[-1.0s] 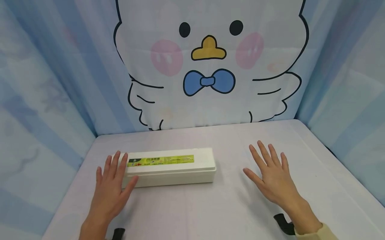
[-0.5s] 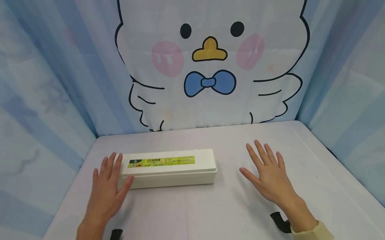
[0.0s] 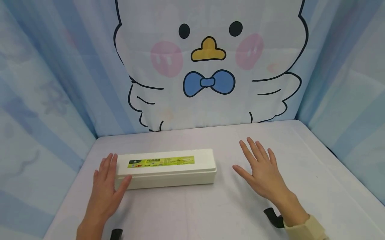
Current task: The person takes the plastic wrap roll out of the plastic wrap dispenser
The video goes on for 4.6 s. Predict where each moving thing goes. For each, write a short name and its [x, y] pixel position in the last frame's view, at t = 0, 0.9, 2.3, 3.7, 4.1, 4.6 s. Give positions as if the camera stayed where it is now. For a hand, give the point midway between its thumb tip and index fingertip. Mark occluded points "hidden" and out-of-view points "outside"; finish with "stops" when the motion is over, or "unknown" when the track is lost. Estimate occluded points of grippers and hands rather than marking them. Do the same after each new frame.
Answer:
left hand: [126, 163] [118, 162] [119, 166] [124, 170] [125, 171] unknown
right hand: [238, 154] [226, 149] [200, 150] [187, 160] stops

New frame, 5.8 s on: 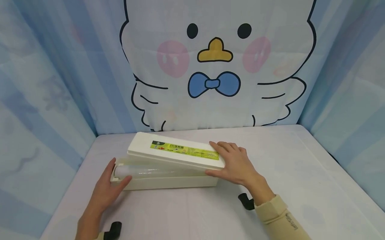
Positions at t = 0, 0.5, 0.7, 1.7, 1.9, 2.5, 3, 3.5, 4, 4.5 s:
white dispenser lid with green label: [183, 151] [198, 148] [203, 148] [221, 146] [227, 145] [241, 146] [247, 147] [254, 149] [260, 152] [265, 155]
right hand: [209, 156] [221, 156] [226, 156] [245, 157] [249, 157] [262, 158] [268, 161] [274, 164] [280, 166] [284, 169]

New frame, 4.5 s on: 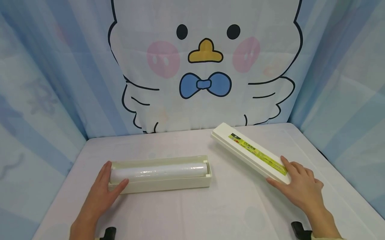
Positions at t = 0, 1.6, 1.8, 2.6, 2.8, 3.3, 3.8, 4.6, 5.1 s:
white dispenser lid with green label: [257, 154] [261, 160] [261, 160] [259, 166] stops
right hand: [275, 167] [276, 172] [276, 172] [273, 183] [272, 186] [271, 186] [263, 159] [238, 150] [225, 149]

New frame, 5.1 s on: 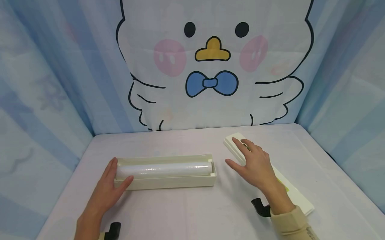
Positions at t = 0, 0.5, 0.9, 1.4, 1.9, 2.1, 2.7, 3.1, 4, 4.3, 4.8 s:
right hand: [231, 149] [220, 150] [214, 150] [207, 152] [200, 156] [198, 157] [193, 161] [191, 164] [192, 167] [191, 165] [191, 163]

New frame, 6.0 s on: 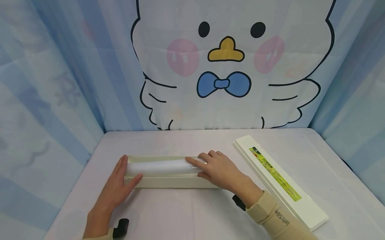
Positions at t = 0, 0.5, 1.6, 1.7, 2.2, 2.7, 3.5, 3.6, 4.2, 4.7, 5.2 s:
plastic wrap roll: [173, 167] [174, 167] [183, 159] [184, 158] [192, 152] [201, 145] [215, 146] [216, 146] [230, 144] [238, 147] [243, 149]
right hand: [194, 167] [196, 167] [210, 163] [212, 162] [217, 159] [227, 155] [237, 156] [239, 156] [253, 156] [261, 160] [268, 164]

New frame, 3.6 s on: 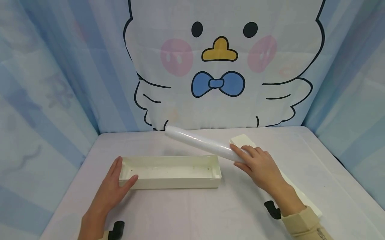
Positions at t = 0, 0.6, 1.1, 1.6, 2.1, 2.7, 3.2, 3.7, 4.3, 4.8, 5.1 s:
plastic wrap roll: [211, 145] [225, 144] [232, 146] [238, 148] [243, 154] [248, 159] [250, 161] [249, 165] [247, 169] [244, 173] [242, 175]
right hand: [234, 155] [248, 155] [255, 159] [262, 162] [267, 167] [271, 171] [273, 174] [271, 179] [267, 187] [260, 195] [259, 198]

